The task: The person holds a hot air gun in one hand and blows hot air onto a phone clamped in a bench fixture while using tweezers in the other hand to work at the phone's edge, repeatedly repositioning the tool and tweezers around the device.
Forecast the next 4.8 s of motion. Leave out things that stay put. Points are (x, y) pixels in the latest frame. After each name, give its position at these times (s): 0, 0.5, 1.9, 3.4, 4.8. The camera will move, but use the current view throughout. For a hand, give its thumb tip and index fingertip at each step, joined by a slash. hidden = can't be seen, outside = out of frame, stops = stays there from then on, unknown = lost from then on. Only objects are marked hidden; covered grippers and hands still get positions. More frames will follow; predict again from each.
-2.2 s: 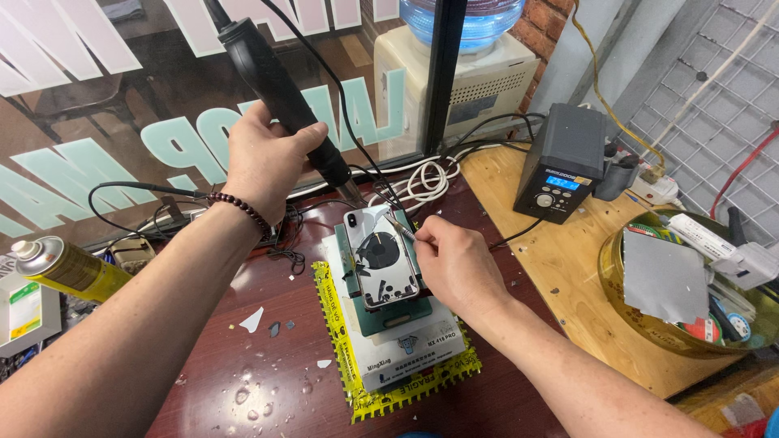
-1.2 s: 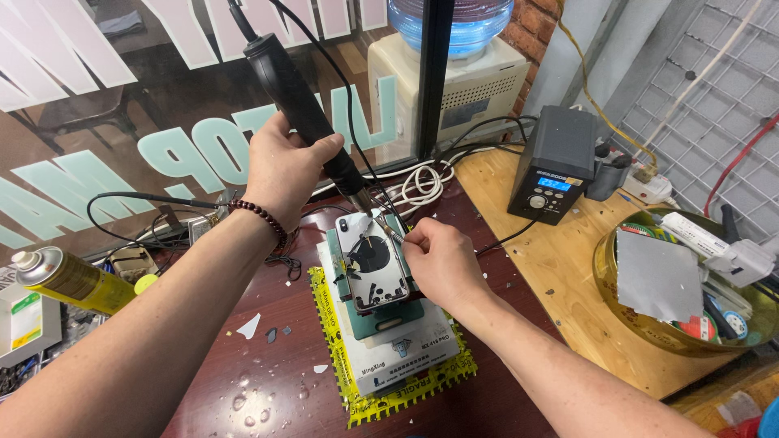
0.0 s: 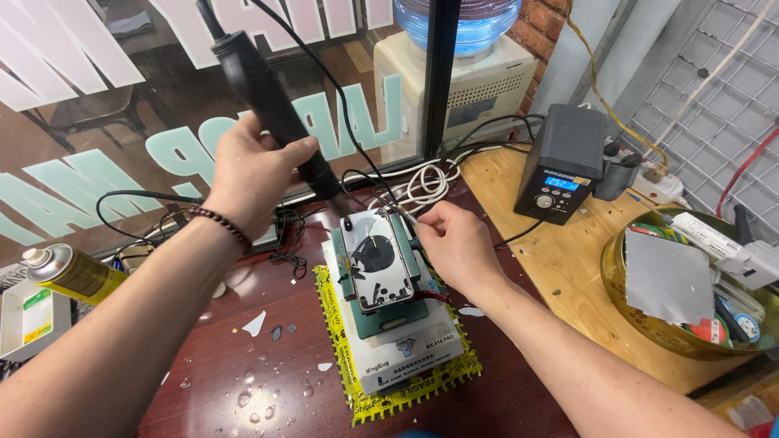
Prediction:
black hot air gun: (279, 119) (264, 117) (302, 115) (273, 123) (228, 212)
thin metal tweezers / pry tool: (409, 217) (398, 227) (397, 230) (397, 226) (402, 222)
left hand: (314, 144)/(300, 127) (299, 138)/(283, 121) (336, 137)/(324, 122) (306, 145)/(292, 130) (254, 224)/(249, 210)

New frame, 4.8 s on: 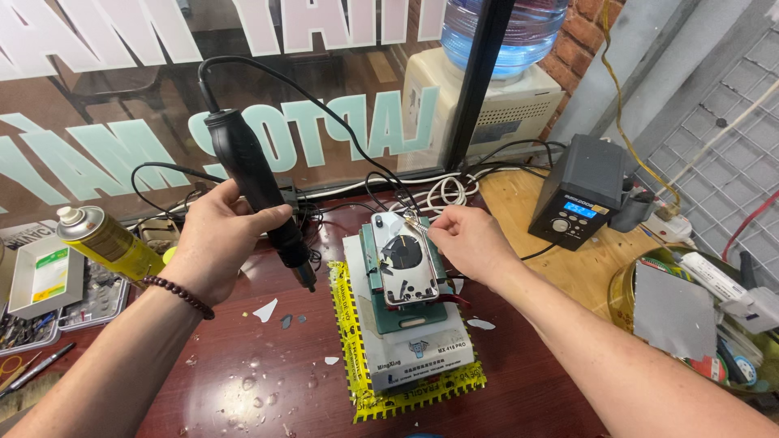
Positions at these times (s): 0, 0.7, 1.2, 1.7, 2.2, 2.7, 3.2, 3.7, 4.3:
black hot air gun: (260, 195) (260, 158) (316, 120) (311, 128) (314, 131) (317, 133) (317, 127) (323, 126) (305, 128)
thin metal tweezers / pry tool: (420, 227) (438, 239) (428, 236) (411, 237) (411, 236) (405, 238) (406, 235) (400, 237) (405, 231)
left hand: (284, 210)/(280, 196) (286, 176)/(283, 159) (347, 135)/(335, 124) (347, 148)/(329, 134) (350, 150)/(332, 134) (352, 152)/(335, 135) (351, 147)/(334, 132) (356, 147)/(339, 131) (341, 148)/(325, 133)
right hand: (433, 234)/(437, 237) (453, 249)/(458, 249) (447, 244)/(449, 242) (428, 245)/(430, 243) (427, 245)/(428, 244) (422, 247)/(423, 252) (422, 243)/(424, 242) (412, 243)/(417, 250) (420, 238)/(424, 239)

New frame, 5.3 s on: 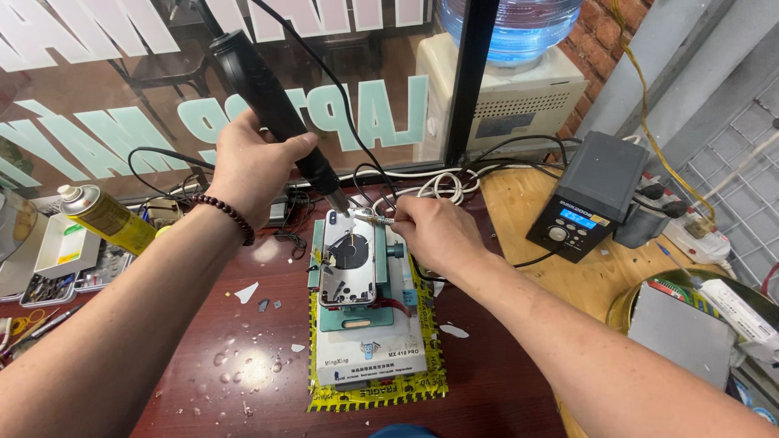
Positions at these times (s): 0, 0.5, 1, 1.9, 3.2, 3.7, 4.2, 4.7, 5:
black hot air gun: (279, 118) (276, 117) (271, 116) (278, 114) (219, 184) (232, 210) (228, 233) (230, 143) (291, 117)
thin metal tweezers / pry tool: (382, 220) (379, 224) (377, 225) (383, 222) (379, 204) (351, 181) (391, 177) (399, 227) (383, 224)
left hand: (312, 139)/(299, 122) (310, 138)/(297, 122) (306, 135)/(293, 119) (313, 134)/(298, 119) (241, 197)/(236, 182) (251, 222)/(247, 206) (248, 241)/(244, 229) (262, 166)/(253, 148) (322, 135)/(311, 115)
right hand: (396, 226)/(402, 223) (391, 231)/(398, 228) (392, 234)/(402, 236) (396, 231)/(406, 235) (394, 210)/(403, 209) (354, 203)/(355, 190) (392, 190)/(397, 188) (416, 234)/(412, 224) (399, 231)/(397, 225)

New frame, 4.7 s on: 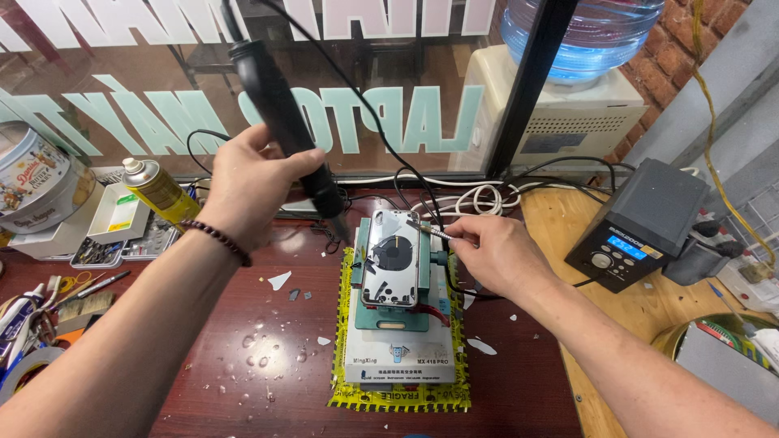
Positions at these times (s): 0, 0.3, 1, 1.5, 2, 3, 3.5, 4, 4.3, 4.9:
black hot air gun: (288, 134) (349, 114) (295, 143) (269, 165) (333, 120) (351, 122) (351, 121) (329, 125) (289, 139) (343, 126)
thin metal tweezers / pry tool: (437, 234) (421, 229) (421, 239) (427, 241) (419, 240) (418, 238) (421, 238) (420, 241) stops
left hand: (315, 159)/(308, 141) (376, 135)/(368, 114) (315, 162)/(311, 145) (290, 182)/(288, 168) (361, 142)/(353, 120) (376, 145)/(369, 124) (377, 144)/(371, 119) (354, 152)/(347, 128) (315, 162)/(312, 138) (371, 149)/(364, 128)
right hand: (454, 243)/(450, 232) (437, 237)/(434, 232) (441, 246)/(438, 238) (444, 251)/(443, 246) (435, 251)/(436, 248) (432, 247)/(434, 251) (433, 243)/(436, 247) (436, 252)/(443, 250) (431, 250)/(437, 250) (428, 248)/(433, 254)

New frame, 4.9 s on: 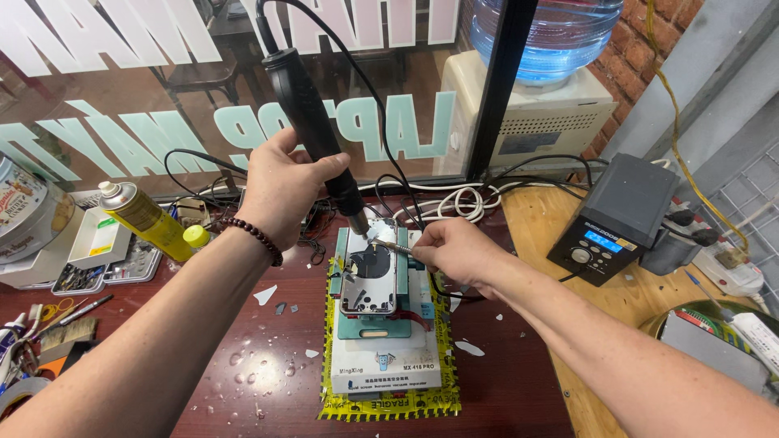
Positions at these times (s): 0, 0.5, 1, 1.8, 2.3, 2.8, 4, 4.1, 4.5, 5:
black hot air gun: (316, 139) (317, 140) (301, 140) (315, 143) (284, 157) (276, 164) (363, 127) stops
thin metal tweezers / pry tool: (398, 249) (400, 248) (398, 249) (397, 250) (402, 267) (402, 275) (385, 281) (386, 280) (386, 271) (392, 271)
left hand: (345, 159)/(338, 139) (344, 160)/(337, 140) (331, 161)/(322, 140) (342, 165)/(337, 145) (306, 177)/(306, 159) (290, 186)/(297, 172) (378, 155)/(384, 128) stops
right hand: (411, 253)/(417, 259) (415, 251)/(421, 256) (415, 256)/(422, 253) (411, 256)/(415, 259) (423, 276)/(427, 274) (406, 298)/(412, 289) (382, 295)/(390, 291) (382, 293)/(388, 288) (385, 284)/(393, 282) (394, 281)/(397, 281)

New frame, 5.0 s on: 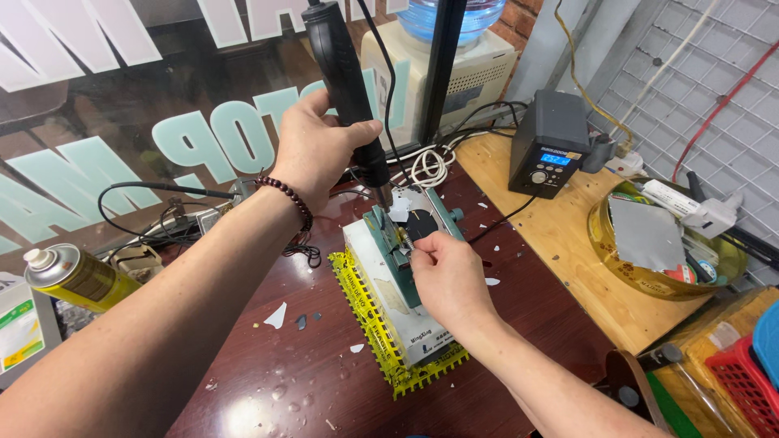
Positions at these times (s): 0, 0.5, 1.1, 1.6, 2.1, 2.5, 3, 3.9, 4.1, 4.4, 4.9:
black hot air gun: (351, 102) (301, 143) (255, 201) (259, 202) (277, 189) (287, 139) (357, 97) (351, 101) (355, 104) stops
thin metal tweezers / pry tool: (408, 241) (416, 220) (420, 227) (423, 212) (411, 228) (410, 227) (404, 233) (405, 228) stops
left hand: (376, 127)/(367, 103) (329, 160)/(324, 140) (281, 216)/(276, 196) (285, 218)/(280, 196) (302, 207)/(298, 188) (321, 160)/(310, 140) (386, 119)/(373, 97) (380, 125)/(367, 102) stops
right hand: (415, 248)/(414, 249) (427, 231)/(427, 227) (432, 240)/(431, 232) (428, 224)/(429, 218) (427, 239)/(424, 233) (426, 241)/(425, 235) (412, 243)/(415, 240) (417, 240)/(419, 236) (420, 237)/(419, 237) stops

